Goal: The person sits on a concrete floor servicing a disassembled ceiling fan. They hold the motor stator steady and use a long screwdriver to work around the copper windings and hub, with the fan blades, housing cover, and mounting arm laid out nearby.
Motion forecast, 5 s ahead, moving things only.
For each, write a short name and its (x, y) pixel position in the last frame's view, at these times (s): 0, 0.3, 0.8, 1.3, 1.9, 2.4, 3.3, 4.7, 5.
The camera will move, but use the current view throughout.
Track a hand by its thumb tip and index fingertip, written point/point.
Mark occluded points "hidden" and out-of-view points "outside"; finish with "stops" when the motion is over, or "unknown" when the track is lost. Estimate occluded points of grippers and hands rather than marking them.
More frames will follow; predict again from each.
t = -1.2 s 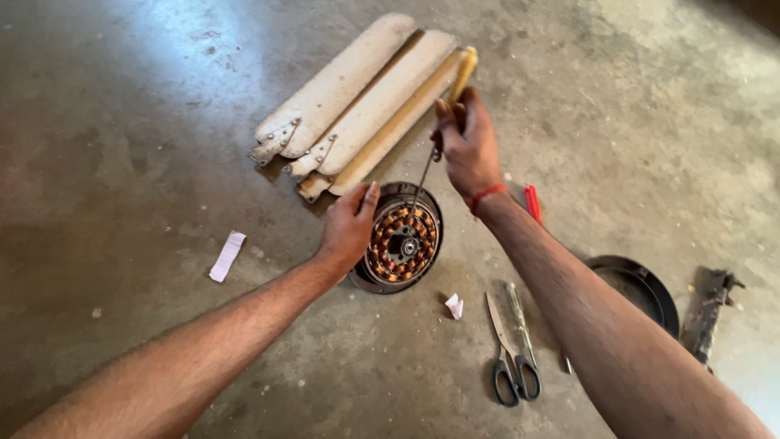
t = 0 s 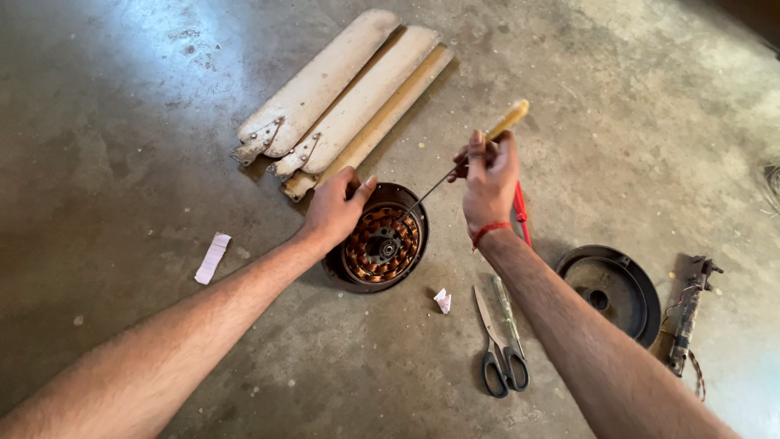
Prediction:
long yellow-handled screwdriver: (462, 163) (438, 134) (401, 128) (394, 128) (413, 121) (468, 152) (446, 144) (473, 133) (468, 162)
left hand: (373, 182)/(359, 197) (354, 189)/(348, 204) (359, 188)/(365, 197) (358, 186)/(366, 194) (357, 188)/(361, 191) (368, 183)/(359, 198) (366, 180)/(359, 194) (356, 183)/(351, 188) (336, 197)/(338, 196)
right hand: (477, 132)/(476, 138) (440, 107)/(439, 115) (393, 98)/(397, 106) (387, 96)/(392, 106) (410, 100)/(408, 112) (474, 131)/(465, 142) (451, 120)/(444, 133) (487, 106)/(476, 120) (486, 136)/(474, 146)

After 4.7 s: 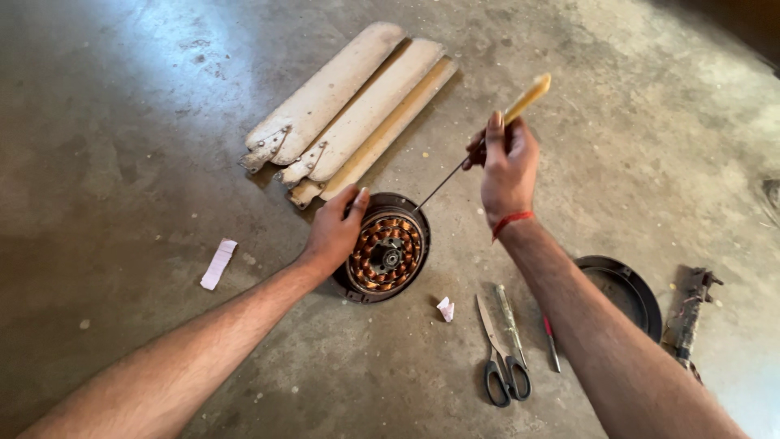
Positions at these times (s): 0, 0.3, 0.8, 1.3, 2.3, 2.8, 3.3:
long yellow-handled screwdriver: (480, 145) (475, 173) (465, 158) (427, 143) (413, 141) (444, 129) (463, 160)
left hand: (365, 192)/(359, 196) (345, 205)/(346, 204) (339, 220)/(351, 228) (373, 190)/(369, 205) (364, 195)/(365, 198) (362, 195)/(362, 200) (355, 199)/(356, 211)
right hand: (494, 119)/(483, 133) (493, 148)/(481, 157) (473, 137)/(466, 146) (430, 112)/(423, 127) (409, 118)/(402, 127) (447, 109)/(443, 124) (470, 141)/(462, 150)

